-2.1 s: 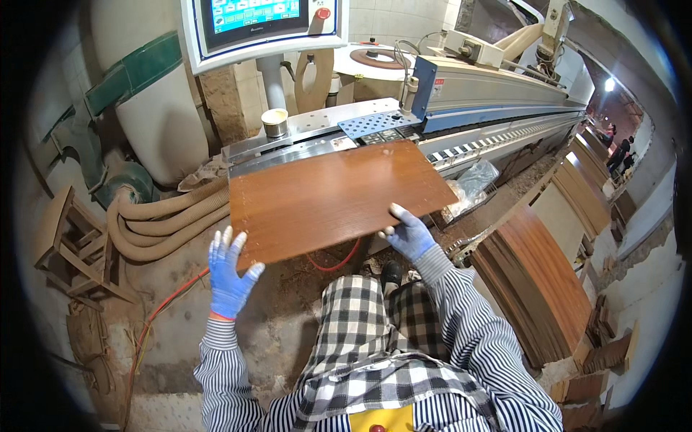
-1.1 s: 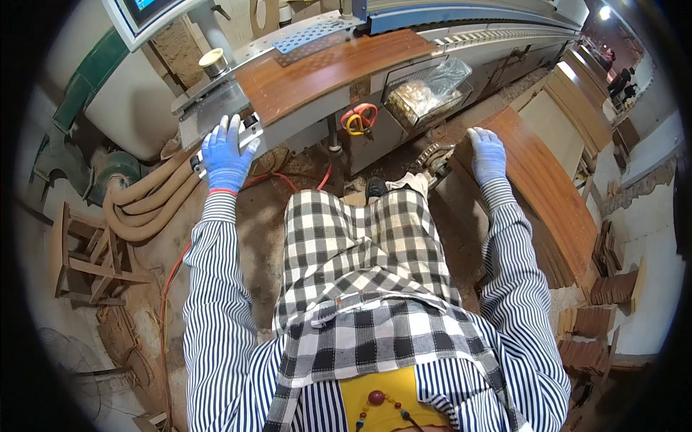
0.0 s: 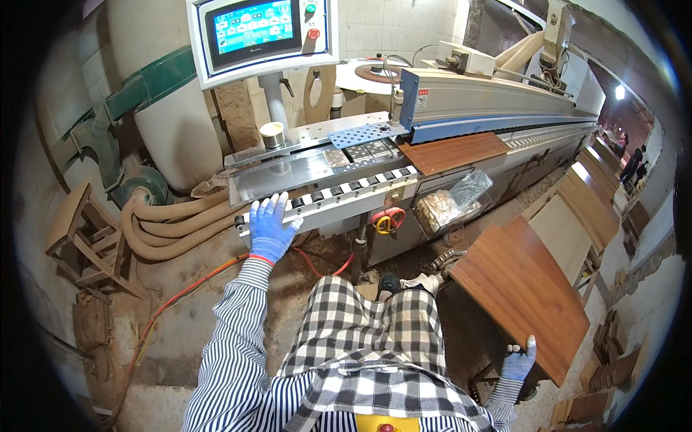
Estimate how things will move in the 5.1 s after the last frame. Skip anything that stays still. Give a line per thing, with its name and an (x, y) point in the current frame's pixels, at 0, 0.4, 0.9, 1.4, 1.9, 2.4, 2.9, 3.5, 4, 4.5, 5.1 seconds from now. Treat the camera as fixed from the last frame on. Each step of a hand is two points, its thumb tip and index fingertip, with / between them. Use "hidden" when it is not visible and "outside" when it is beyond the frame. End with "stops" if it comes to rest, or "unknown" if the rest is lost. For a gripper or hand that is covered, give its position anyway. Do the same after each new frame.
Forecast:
brown wood-grain panel: (517, 292) (423, 244) (317, 196) (311, 177) (321, 175) (329, 174) (346, 176) (359, 173) (544, 139) stops
brown wood-grain panel: (551, 265) (551, 265) (551, 265) (551, 265) (551, 265) (551, 265) (551, 265) (540, 288) (534, 288) (519, 295) (425, 241)
left hand: (300, 222)/(285, 194) (342, 295)/(323, 248) (260, 251)/(241, 233) (257, 231)/(236, 211) (242, 235)/(228, 219) (243, 234)/(226, 216) (248, 231)/(230, 211) (299, 217)/(274, 193) (298, 214)/(286, 197) (298, 215)/(286, 195) (348, 297)/(332, 251)
right hand: (533, 336)/(527, 335) (456, 288)/(448, 283) (367, 219)/(358, 218) (400, 314)/(399, 300) (395, 317)/(393, 305) (394, 318)/(393, 305) (401, 313)/(399, 302) (481, 252)/(480, 237) (491, 302)/(488, 300) (532, 326)/(520, 325) (465, 291)/(461, 287)

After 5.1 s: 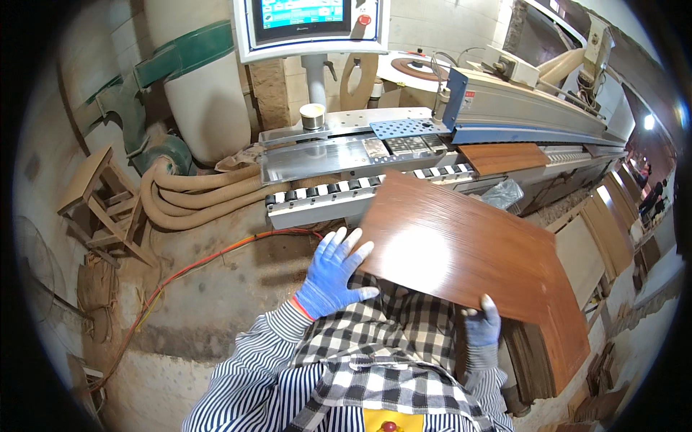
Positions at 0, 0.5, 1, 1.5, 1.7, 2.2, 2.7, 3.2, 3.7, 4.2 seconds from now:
brown wood-grain panel: (454, 243) (347, 187) (351, 168) (372, 171) (380, 171) (391, 171) (407, 169) (433, 171) (572, 154) (572, 154)
brown wood-grain panel: (567, 324) (567, 324) (567, 324) (567, 324) (567, 324) (567, 324) (567, 324) (567, 324) (553, 303) (548, 311)
left hand: (375, 290)/(365, 242) (286, 238)/(267, 217) (289, 213)/(267, 191) (262, 214)/(253, 198) (260, 213)/(251, 196) (261, 213)/(251, 195) (273, 211)/(261, 190) (316, 202)/(299, 177) (326, 202)/(314, 179) (329, 202)/(319, 183)
right hand: (486, 298)/(482, 294) (397, 222)/(386, 216) (424, 308)/(425, 296) (416, 312)/(417, 299) (416, 311)/(416, 298) (415, 311)/(416, 298) (420, 309)/(419, 297) (500, 268)/(508, 253) (496, 285)/(500, 268) (543, 341)/(530, 339)

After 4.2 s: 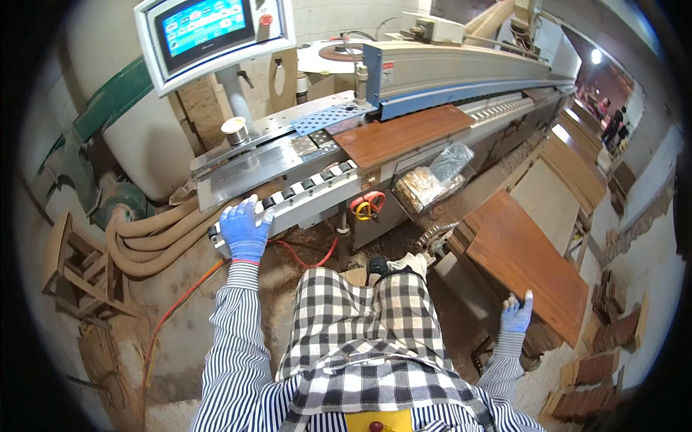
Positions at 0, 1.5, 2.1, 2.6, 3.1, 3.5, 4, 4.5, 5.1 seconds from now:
brown wood-grain panel: (528, 262) (270, 191) (269, 180) (271, 180) (272, 180) (272, 180) (301, 169) (424, 126) (424, 126)
brown wood-grain panel: (476, 219) (476, 219) (476, 219) (476, 219) (476, 219) (476, 219) (476, 219) (532, 259) (523, 260)
left hand: (269, 212)/(254, 196) (235, 248)/(213, 231) (230, 233)/(206, 217) (213, 241)/(199, 225) (209, 241)/(197, 224) (210, 240)/(198, 223) (254, 218)/(235, 200) (269, 212)/(257, 196) (268, 211)/(256, 196)
right hand: (531, 293)/(517, 294) (359, 215)/(347, 206) (386, 301)/(382, 288) (387, 302)/(383, 288) (387, 301)/(383, 288) (385, 301)/(383, 288) (440, 258)/(440, 246) (466, 234)/(464, 221) (528, 288)/(514, 292)

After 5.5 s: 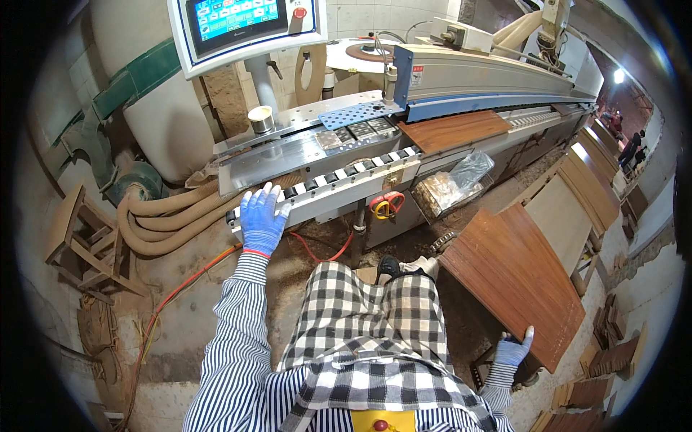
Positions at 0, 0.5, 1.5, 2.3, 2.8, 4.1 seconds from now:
brown wood-grain panel: (510, 283) (439, 236) (294, 167) (305, 170) hidden (524, 114)
brown wood-grain panel: (546, 254) (546, 254) (546, 254) (546, 254) (546, 254) (536, 275)
left hand: (285, 206)/(277, 187) (328, 265)/(310, 223) (256, 217)/(232, 199) (225, 226)/(214, 210) unknown
right hand: (532, 328)/(522, 323) (487, 290)/(479, 287) (414, 275)/(412, 265) (528, 329)/(504, 336) (569, 430)/outside (474, 246)/(480, 226)

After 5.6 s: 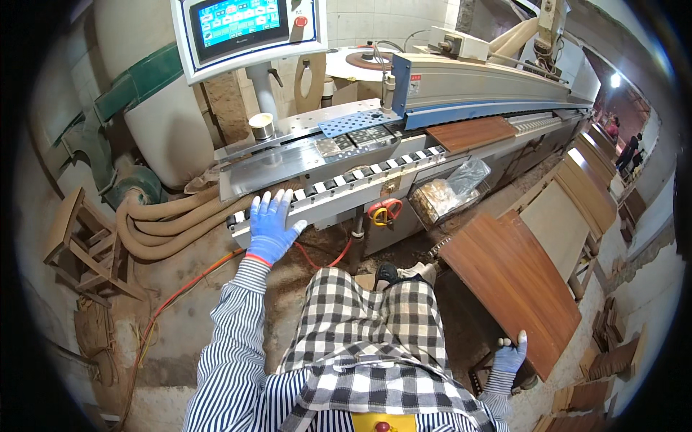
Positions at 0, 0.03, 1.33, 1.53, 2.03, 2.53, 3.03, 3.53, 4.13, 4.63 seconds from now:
brown wood-grain panel: (510, 283) (504, 279) (303, 175) (305, 174) (307, 175) (319, 174) (340, 162) (536, 118) stops
brown wood-grain panel: (543, 259) (543, 259) (543, 259) (543, 259) (543, 259) (543, 259) (531, 275) (534, 277) (529, 284) (503, 291)
left hand: (303, 222)/(288, 191) (304, 226)/(289, 194) (245, 229)/(227, 210) (242, 229)/(224, 210) (223, 233)/(212, 218) (235, 228)/(217, 209) (278, 213)/(255, 191) (286, 209)/(274, 193) stops
right hand: (525, 334)/(521, 329) (522, 331)/(518, 326) (411, 296)/(408, 283) (402, 309)/(399, 297) (402, 310)/(399, 297) (407, 306)/(404, 297) (468, 261)/(473, 243) (472, 260)/(473, 246) (528, 311)/(514, 311) (524, 337)/(517, 336)

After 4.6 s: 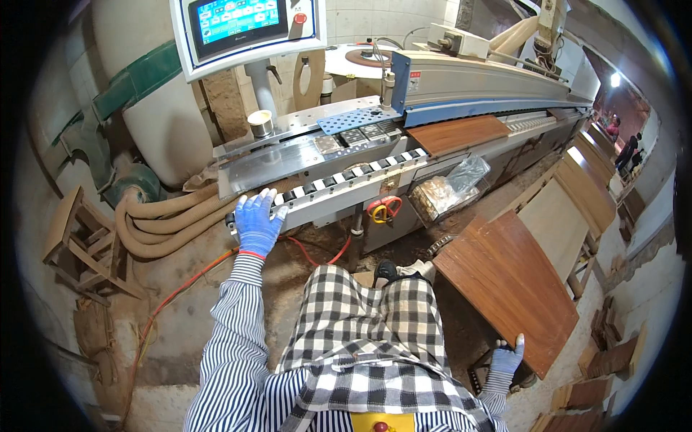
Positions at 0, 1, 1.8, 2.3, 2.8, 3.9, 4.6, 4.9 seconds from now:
brown wood-grain panel: (503, 289) (297, 186) (301, 173) (305, 172) (317, 172) (453, 136) stops
brown wood-grain panel: (541, 259) (541, 259) (541, 259) (541, 259) (541, 259) (528, 277) (507, 287) (504, 285)
left hand: (285, 210)/(273, 191) (256, 243)/(231, 221) (235, 228)/(216, 210) (228, 229)/(213, 212) (243, 222)/(221, 200) (287, 206)/(275, 189) (285, 206)/(275, 190) (287, 214)/(275, 192)
right hand: (523, 336)/(516, 335) (383, 218)/(368, 211) (396, 309)/(393, 296) unknown

